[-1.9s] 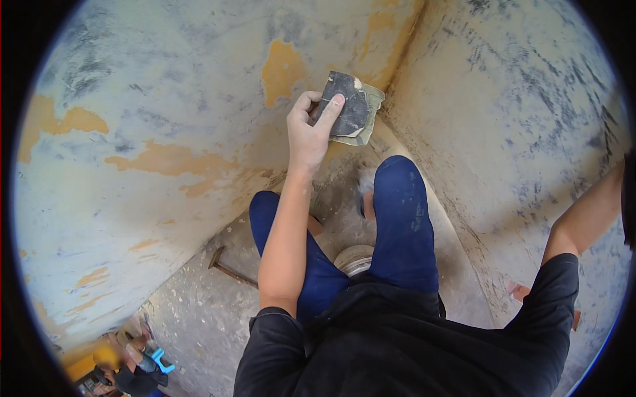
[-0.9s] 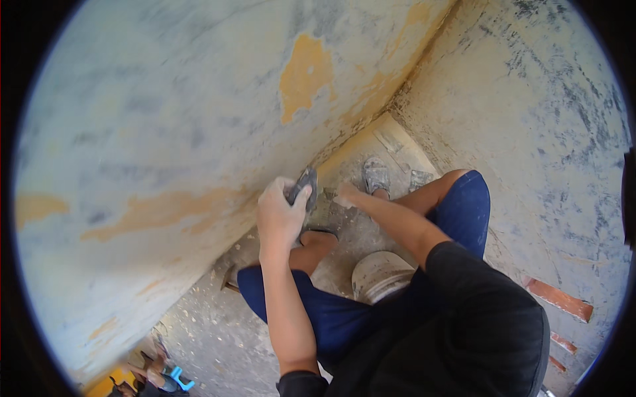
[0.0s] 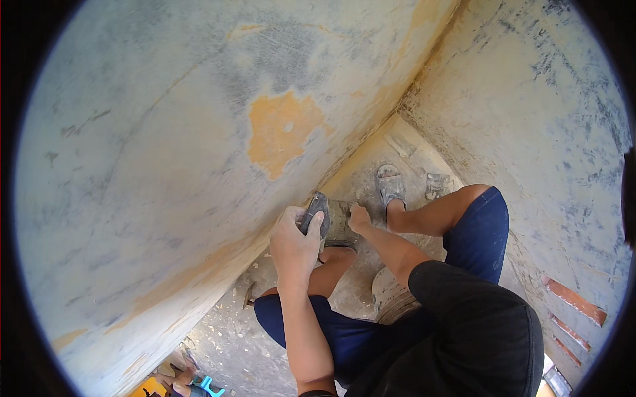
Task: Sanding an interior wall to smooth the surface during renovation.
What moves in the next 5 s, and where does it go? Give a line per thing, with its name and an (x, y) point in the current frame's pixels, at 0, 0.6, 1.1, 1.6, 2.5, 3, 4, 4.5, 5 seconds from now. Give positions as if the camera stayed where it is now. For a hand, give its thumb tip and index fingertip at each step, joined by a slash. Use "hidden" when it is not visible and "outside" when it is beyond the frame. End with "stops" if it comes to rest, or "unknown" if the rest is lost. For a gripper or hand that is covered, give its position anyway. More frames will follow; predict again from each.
folded worn gray sandpaper pad: (316, 214) (325, 209) (326, 200) (330, 201) (339, 185) (358, 174) (430, 115) (330, 185) (320, 197)
black rectangular sandpaper sheet: (340, 217) (347, 215) (348, 197) (412, 172) (437, 165) (450, 170) (463, 184) stops
left hand: (318, 214)/(307, 216) (327, 212)/(314, 214) (328, 199)/(313, 201) (331, 197)/(315, 199) (341, 181)/(325, 185) (358, 168)/(342, 170) (410, 98)/(402, 89) (313, 179)/(303, 169) (298, 185)/(283, 171)
right hand: (351, 216)/(352, 209) (349, 207)/(354, 205) (359, 182)/(361, 184) (402, 139)/(418, 144) (451, 175)/(449, 172) (465, 181)/(466, 176) (442, 113)/(444, 79) (343, 179)/(352, 166) (321, 180)/(311, 176)

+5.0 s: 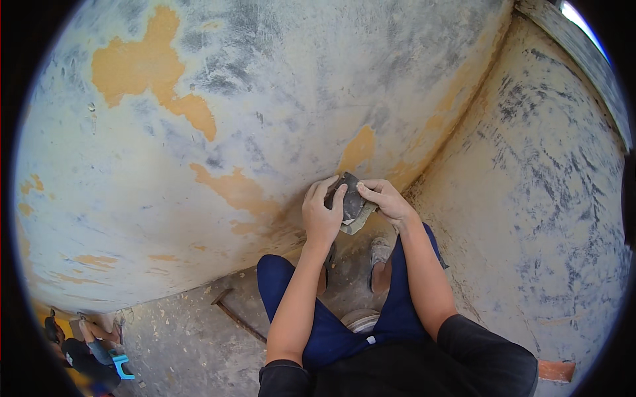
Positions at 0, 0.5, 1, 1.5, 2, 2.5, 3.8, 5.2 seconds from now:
folded worn gray sandpaper pad: (351, 200) (386, 191) (423, 165) (417, 176) (403, 167) (397, 167) stops
left hand: (343, 186)/(337, 178) (362, 177)/(359, 161) (336, 161)/(290, 141) unknown
right hand: (356, 189)/(349, 190) (386, 188)/(386, 186) (422, 166)/(437, 156) (418, 178)/(435, 168) (394, 171)/(400, 168) (386, 173)/(397, 164) stops

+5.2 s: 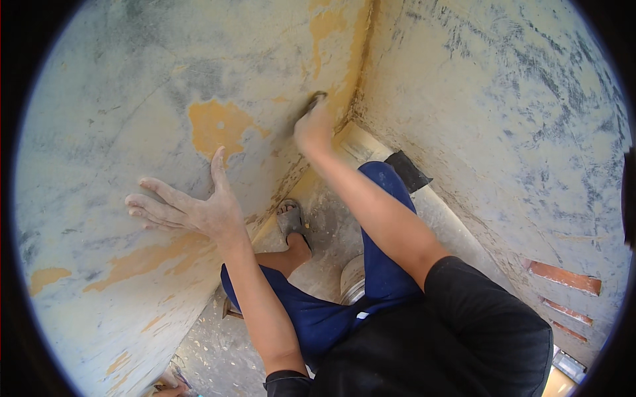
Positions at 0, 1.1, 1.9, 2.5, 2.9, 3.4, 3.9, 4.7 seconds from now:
folded worn gray sandpaper pad: (313, 104) (298, 112) (291, 109) (291, 110) (282, 114) (279, 119) (299, 105) (306, 101)
right hand: (304, 122)/(316, 98) (299, 133)/(310, 100) (291, 137)/(301, 99) (291, 140)/(299, 101) (285, 143)/(294, 105) (288, 141)/(297, 101) (292, 134)/(302, 95) (298, 128)/(307, 91)

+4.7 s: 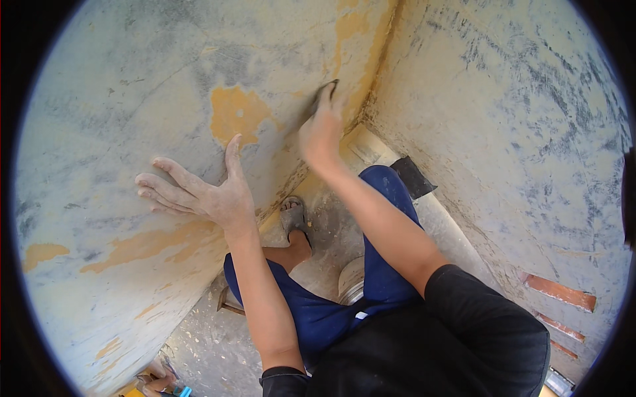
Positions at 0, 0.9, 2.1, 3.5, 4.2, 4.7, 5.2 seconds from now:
folded worn gray sandpaper pad: (324, 97) (313, 105) (302, 112) (293, 125) (310, 111) (328, 92) (322, 92)
right hand: (313, 123)/(326, 87) (304, 133)/(312, 95) (307, 135)/(315, 95) (297, 146)/(302, 108) (307, 135)/(314, 98) (318, 125)/(328, 83) (320, 120)/(328, 81)

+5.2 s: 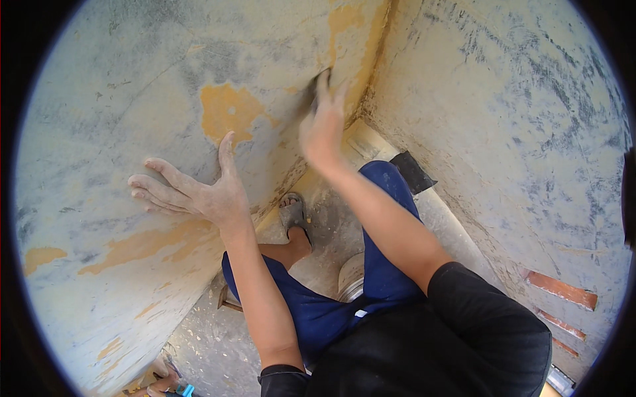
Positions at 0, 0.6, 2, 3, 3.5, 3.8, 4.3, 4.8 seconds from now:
folded worn gray sandpaper pad: (319, 87) (320, 82) (324, 75) (314, 86) (310, 92) (311, 91) (322, 79) (351, 55)
right hand: (317, 116)/(324, 76) (315, 113)/(323, 69) (318, 107)/(324, 62) (316, 113)/(317, 67) (315, 112)/(316, 68) (316, 112)/(316, 67) (325, 98)/(334, 55) (339, 88)/(350, 47)

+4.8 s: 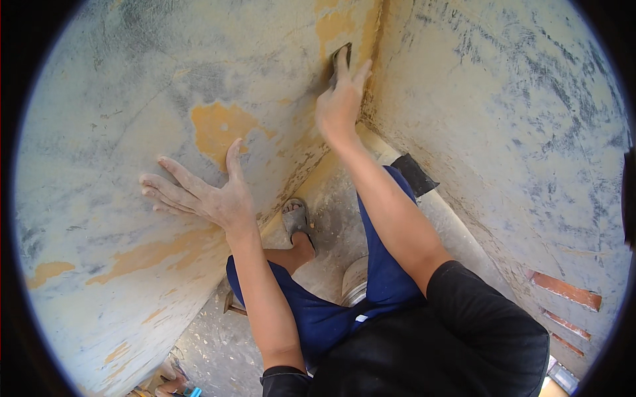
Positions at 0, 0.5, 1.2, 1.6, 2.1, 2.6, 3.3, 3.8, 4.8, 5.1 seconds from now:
folded worn gray sandpaper pad: (341, 63) (340, 60) (318, 105) (322, 136) (315, 146) (315, 143) (326, 157) (323, 165) (316, 155) (312, 160)
right hand: (331, 96)/(340, 54) (332, 92)/(335, 50) (314, 120)/(322, 90) (328, 117)/(322, 114) (332, 106)/(312, 126) (328, 136)/(325, 110) (336, 140)/(345, 141) (331, 147)/(349, 155) (335, 136)/(341, 153) (331, 142)/(347, 152)

